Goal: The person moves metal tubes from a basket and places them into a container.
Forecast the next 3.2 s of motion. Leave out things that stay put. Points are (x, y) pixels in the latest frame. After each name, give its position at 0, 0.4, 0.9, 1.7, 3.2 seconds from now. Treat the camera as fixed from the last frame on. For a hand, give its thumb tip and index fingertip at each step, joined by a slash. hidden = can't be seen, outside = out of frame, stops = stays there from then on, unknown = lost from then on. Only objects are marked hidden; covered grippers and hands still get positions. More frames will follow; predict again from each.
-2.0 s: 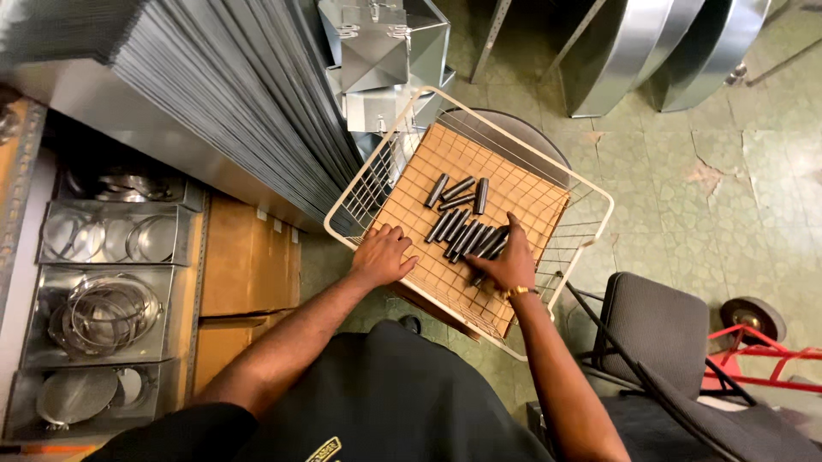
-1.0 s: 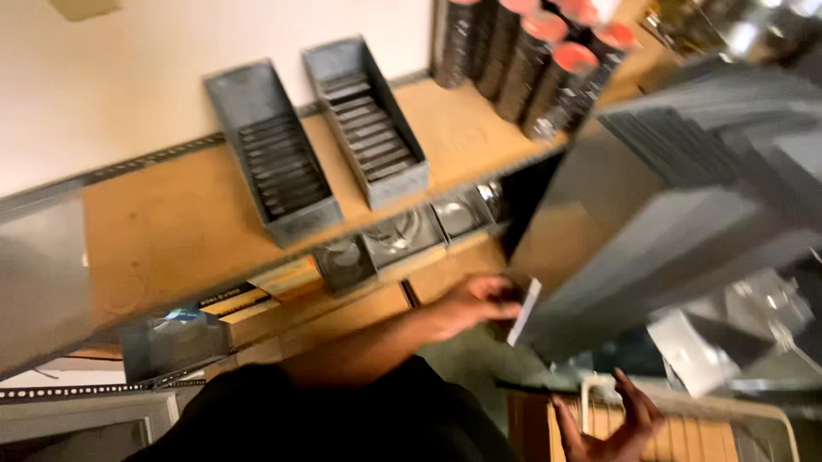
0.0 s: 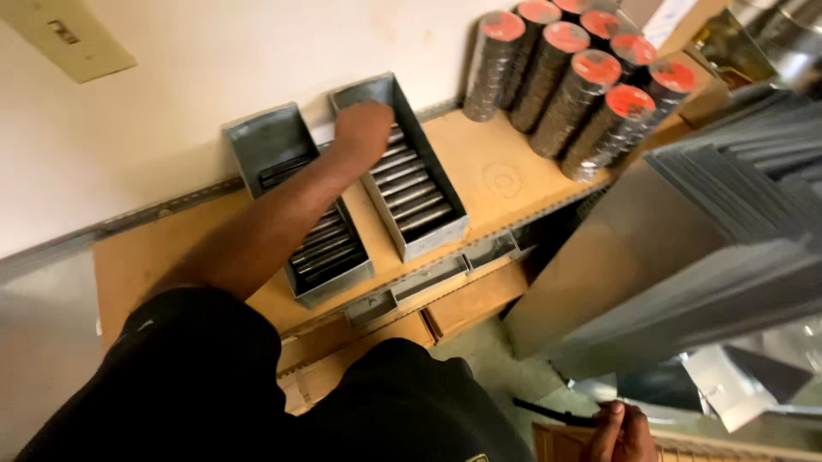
left hand: (370, 132)/(376, 143) (493, 269)/(475, 259) outside outside outside
right hand: (619, 411)/(609, 402) outside outside outside outside

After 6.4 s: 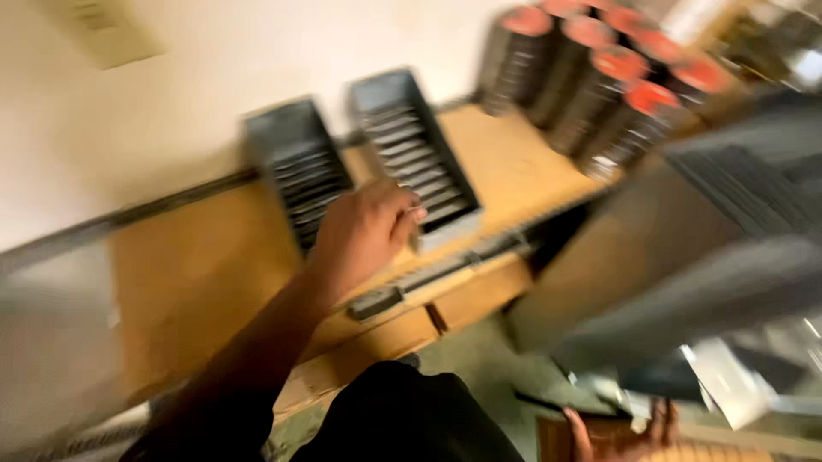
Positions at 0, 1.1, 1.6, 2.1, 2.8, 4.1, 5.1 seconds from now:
short dark metal tube: hidden hidden hidden hidden hidden (655, 461) (313, 138)
left hand: (417, 215)/(405, 216) outside outside outside outside outside (293, 155)/(302, 153)
right hand: (568, 417)/(659, 413) outside outside outside outside outside outside

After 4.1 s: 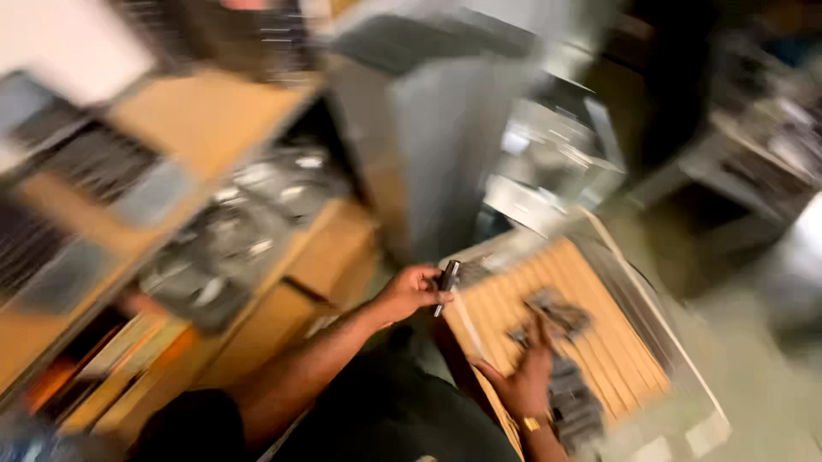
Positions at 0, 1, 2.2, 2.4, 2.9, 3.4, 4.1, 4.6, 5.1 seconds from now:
short dark metal tube: (446, 287) outside hidden hidden hidden hidden hidden hidden hidden
left hand: (451, 299)/(452, 287) outside (15, 215)/(4, 210) outside (457, 288)/(462, 282) (534, 338)/(529, 330) (515, 328)/(505, 327) (522, 326)/(509, 324) (505, 325)/(508, 322)
right hand: (472, 362)/(516, 330) (456, 358)/(488, 317) (469, 353)/(503, 319) (481, 359)/(517, 328) (517, 372)/(543, 358) (526, 383)/(546, 385) (531, 366)/(568, 331) (528, 361)/(582, 333) (464, 346)/(525, 304)

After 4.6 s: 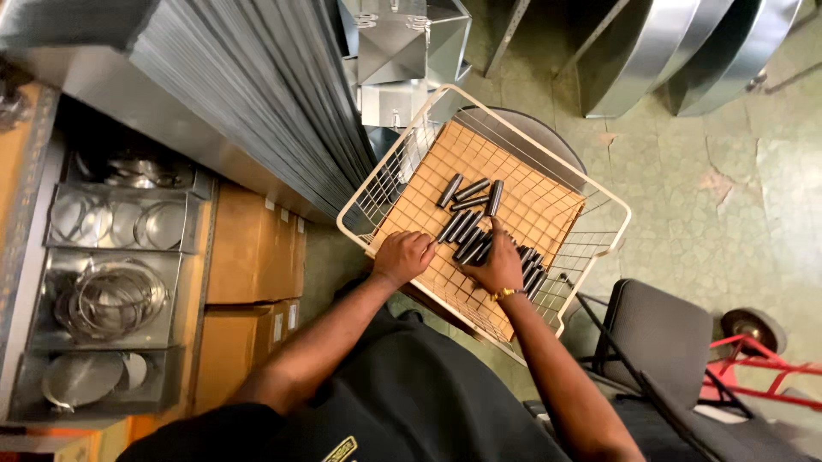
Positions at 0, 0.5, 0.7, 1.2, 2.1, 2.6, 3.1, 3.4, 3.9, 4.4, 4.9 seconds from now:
short dark metal tube: hidden (407, 263) (334, 268) outside outside hidden hidden hidden hidden hidden hidden
short dark metal tube: hidden hidden hidden hidden hidden hidden hidden (450, 231) (450, 231) (449, 228) (392, 215)
left hand: (436, 245)/(424, 250) (414, 261)/(418, 254) (341, 273)/(351, 264) outside outside outside outside/(1, 348) (94, 334)/(115, 316) (129, 354)/(139, 341) (115, 384)/(120, 368) (95, 369)/(104, 356)
right hand: (458, 270)/(492, 219) (386, 304)/(418, 236) (338, 330)/(353, 252) (170, 370)/(112, 288) (91, 385)/(46, 308) (157, 366)/(138, 292) (309, 287)/(337, 304) (420, 255)/(432, 274) (434, 233)/(443, 262) (433, 238)/(437, 256) (384, 231)/(382, 253)

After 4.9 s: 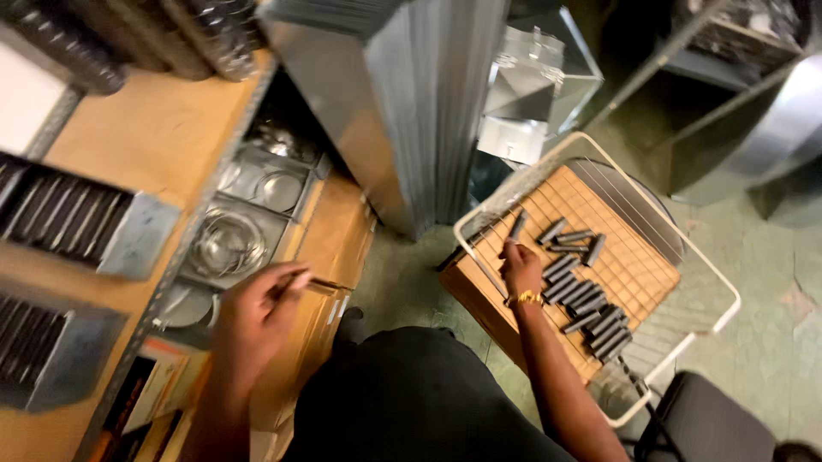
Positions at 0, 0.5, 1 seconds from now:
short dark metal tube: (516, 228) (303, 273) outside
left hand: (306, 278)/(311, 270) (288, 292)/(279, 265) outside
right hand: (507, 241)/(497, 260) (319, 305)/(340, 304) (266, 324)/(263, 282)

